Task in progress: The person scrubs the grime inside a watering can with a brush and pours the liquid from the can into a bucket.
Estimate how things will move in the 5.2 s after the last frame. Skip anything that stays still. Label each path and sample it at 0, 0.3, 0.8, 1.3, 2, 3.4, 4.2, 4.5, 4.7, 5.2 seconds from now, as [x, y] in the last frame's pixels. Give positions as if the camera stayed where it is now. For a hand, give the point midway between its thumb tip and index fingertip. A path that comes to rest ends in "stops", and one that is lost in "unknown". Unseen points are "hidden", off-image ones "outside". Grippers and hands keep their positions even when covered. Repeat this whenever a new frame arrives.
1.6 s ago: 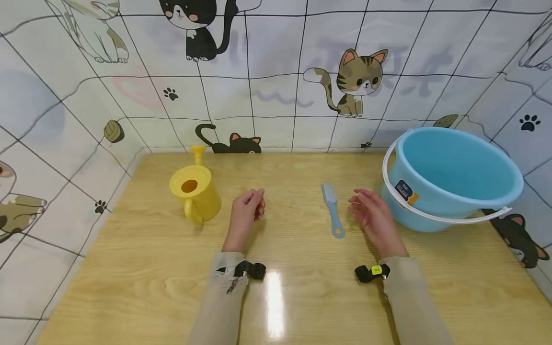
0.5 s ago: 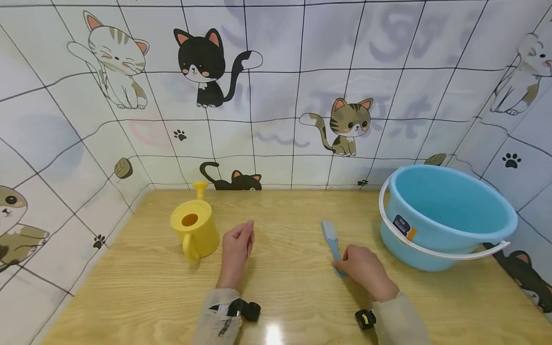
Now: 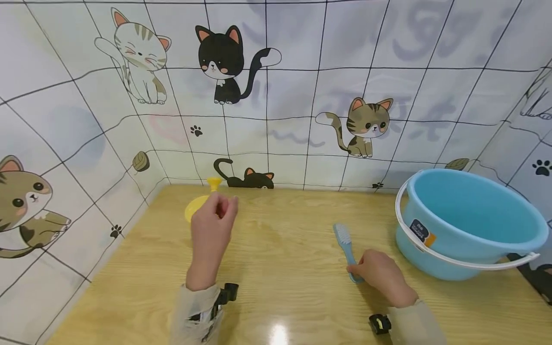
yellow watering can: [197, 207] [197, 207] [197, 207] [209, 219] [213, 218] [240, 210] [255, 211] [258, 212] [259, 211] [264, 212]
blue scrub brush: [348, 251] [348, 252] [347, 249] [346, 239] [355, 233] [360, 232] [358, 229] stops
left hand: [233, 206] [203, 223] [205, 246] [206, 249] [214, 249] [234, 223] [240, 224] [242, 228] [243, 230] [250, 231]
right hand: [358, 274] [359, 274] [357, 272] [357, 256] [371, 246] [379, 240] stops

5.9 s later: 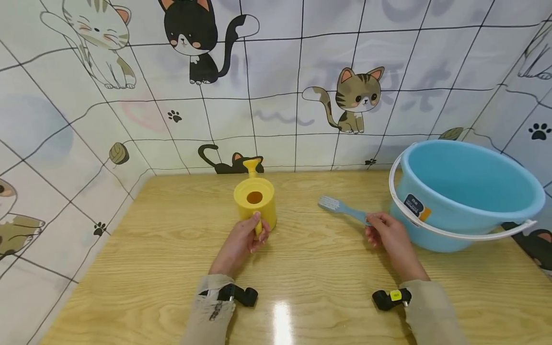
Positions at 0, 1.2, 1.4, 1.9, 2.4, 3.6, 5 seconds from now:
yellow watering can: [256, 203] [266, 201] [268, 201] [269, 201] [273, 203] stops
blue scrub brush: [347, 210] [342, 211] [343, 203] [340, 193] [327, 194] [321, 204] [317, 211]
left hand: [266, 224] [287, 225] [289, 226] [291, 227] [298, 232] [303, 235] [302, 237]
right hand: [371, 218] [365, 218] [368, 215] [368, 209] [359, 210] [353, 202] [344, 217]

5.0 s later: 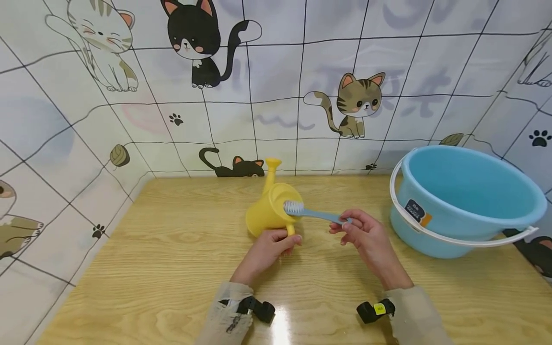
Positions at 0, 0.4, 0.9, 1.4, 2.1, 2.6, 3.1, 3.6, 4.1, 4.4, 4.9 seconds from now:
blue scrub brush: [317, 215] [317, 215] [314, 215] [308, 216] [306, 215] [305, 214] [306, 213] [302, 216] [299, 215] stops
left hand: [303, 241] [301, 243] [300, 243] [298, 239] stops
right hand: [345, 221] [345, 222] [341, 224] [334, 226] [332, 227] [331, 226] [332, 223] [327, 226] stops

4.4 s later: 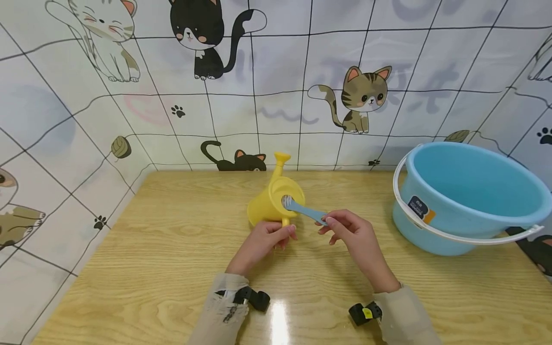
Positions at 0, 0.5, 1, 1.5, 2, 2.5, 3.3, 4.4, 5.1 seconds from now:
right hand: [330, 220] [326, 220] [322, 223] [319, 222] [324, 223] [317, 229] [311, 233] [317, 225] [323, 222]

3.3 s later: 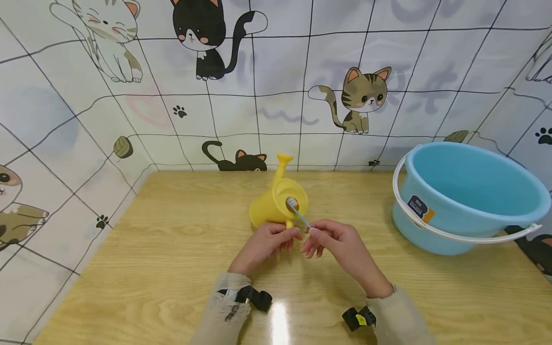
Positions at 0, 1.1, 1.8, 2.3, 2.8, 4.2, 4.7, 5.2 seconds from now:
right hand: [312, 232] [318, 224] [323, 221] [336, 210] [326, 214] [331, 216] [318, 224] [317, 225]

